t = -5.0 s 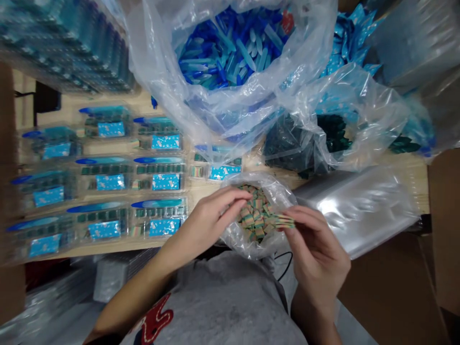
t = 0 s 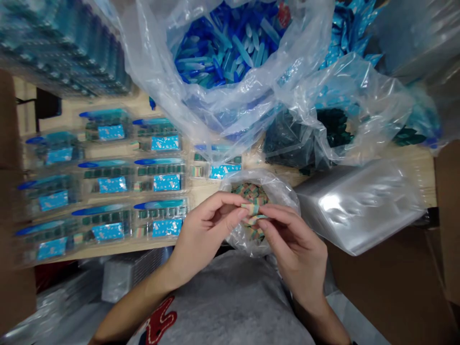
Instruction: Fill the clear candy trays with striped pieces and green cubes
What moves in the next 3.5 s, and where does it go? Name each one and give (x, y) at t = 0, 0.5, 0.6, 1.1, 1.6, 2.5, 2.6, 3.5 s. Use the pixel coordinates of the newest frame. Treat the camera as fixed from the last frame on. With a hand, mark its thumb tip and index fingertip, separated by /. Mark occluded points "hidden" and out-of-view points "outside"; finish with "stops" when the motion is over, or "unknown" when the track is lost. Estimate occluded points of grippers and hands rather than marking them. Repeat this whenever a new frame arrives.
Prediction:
stack of tan and green striped pieces: (252, 210) (248, 213) (251, 215) (290, 206) (308, 207) (272, 221) (272, 216) (270, 221)
left hand: (245, 210)/(250, 209) (240, 207)/(247, 208) (243, 215)/(253, 214) (250, 210)/(255, 210) (259, 213)/(260, 208) (254, 215)/(261, 218) (255, 216)/(263, 222) (257, 221)/(273, 212)
right hand: (259, 220)/(257, 210) (262, 223)/(258, 216) (263, 221)/(257, 214) (290, 213)/(297, 205) (302, 215)/(314, 206) (272, 228)/(277, 220) (277, 222)/(283, 214) (277, 223)/(284, 210)

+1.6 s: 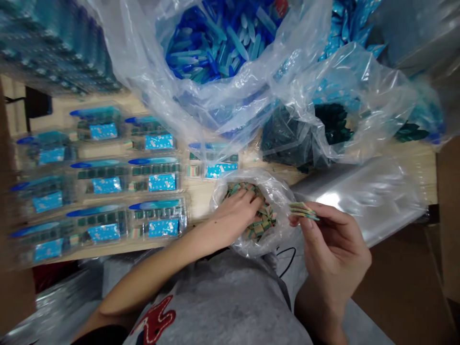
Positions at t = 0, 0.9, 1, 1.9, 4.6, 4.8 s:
stack of tan and green striped pieces: (303, 211) (263, 226) (264, 222) (259, 228) hidden hidden
left hand: (256, 213)/(257, 208) (249, 217)/(256, 220) (250, 217)/(258, 224) (251, 224)/(268, 215) (70, 184)/(71, 181) (66, 178)/(70, 176)
right hand: (298, 216)/(310, 208) (267, 231)/(271, 224) (272, 224)/(278, 217) (272, 226)/(278, 213) (238, 201)/(237, 182) (236, 208)/(233, 193)

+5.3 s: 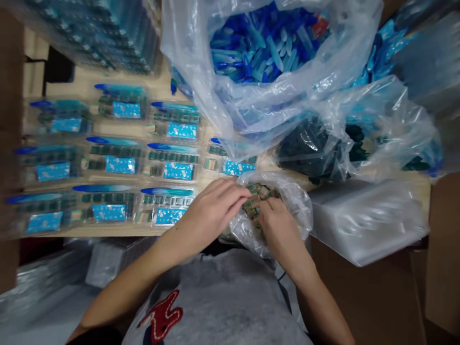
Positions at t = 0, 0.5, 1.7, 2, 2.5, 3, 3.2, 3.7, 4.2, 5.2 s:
stack of tan and green striped pieces: hidden hidden hidden hidden hidden (287, 218) (284, 216) (310, 226) (308, 213) (291, 219)
left hand: (246, 201)/(251, 200) (255, 198)/(260, 205) (253, 200)/(252, 197) (250, 199)/(252, 199) (254, 201)/(256, 201) (274, 212)/(279, 214) (274, 214)/(272, 223) (259, 198)/(265, 190) (274, 210)/(280, 214) (285, 218)/(292, 219)
right hand: (265, 210)/(252, 211) (282, 224)/(277, 208) (287, 222)/(281, 212) (289, 223)/(284, 213) (291, 222)/(284, 211) (286, 224)/(287, 215) (289, 223)/(291, 214) (308, 228)/(309, 226) (305, 216)/(309, 211) (289, 223)/(294, 212)

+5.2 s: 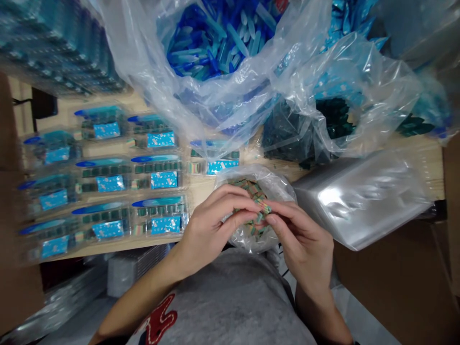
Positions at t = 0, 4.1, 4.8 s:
stack of tan and green striped pieces: (262, 211) hidden (26, 146)
left hand: (255, 210)/(261, 211) (31, 143)/(46, 141) (251, 216)/(253, 200)
right hand: (264, 215)/(261, 203) (261, 202)/(246, 197) (259, 202)/(268, 193)

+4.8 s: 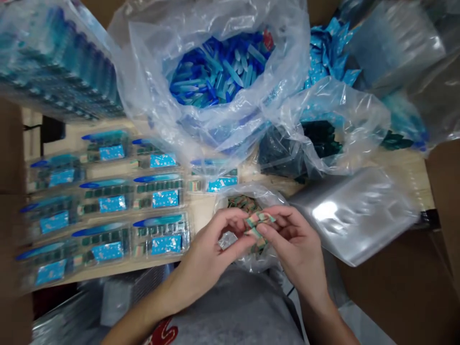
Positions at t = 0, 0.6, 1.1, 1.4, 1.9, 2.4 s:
stack of tan and green striped pieces: (259, 222) (251, 228) (246, 228) (249, 224) (290, 218) (290, 221)
left hand: (249, 236)/(250, 220) (238, 224)/(244, 224) (237, 224)/(244, 221) (242, 226)/(241, 226) (244, 220)/(247, 220) (242, 216)/(246, 218)
right hand: (256, 223)/(263, 215) (257, 223)/(256, 219) (255, 231)/(245, 213) (257, 224)/(259, 203) (291, 224)/(297, 216) (290, 226)/(297, 217)

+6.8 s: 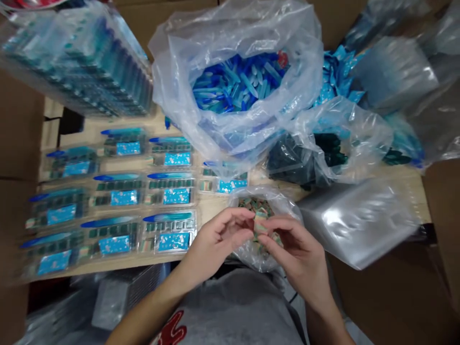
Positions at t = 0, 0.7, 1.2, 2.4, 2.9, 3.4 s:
stack of tan and green striped pieces: (260, 226) (264, 228) (265, 235) (307, 230) (295, 233) (278, 239)
left hand: (250, 230)/(253, 218) (256, 228)/(255, 221) (252, 237)/(269, 230) (257, 221)/(261, 218) (265, 222)/(264, 222) (262, 230)/(264, 229)
right hand: (260, 234)/(261, 227) (270, 248)/(278, 230) (268, 249)/(280, 226) (304, 232)/(310, 226) (292, 234)/(298, 226) (276, 240)/(282, 230)

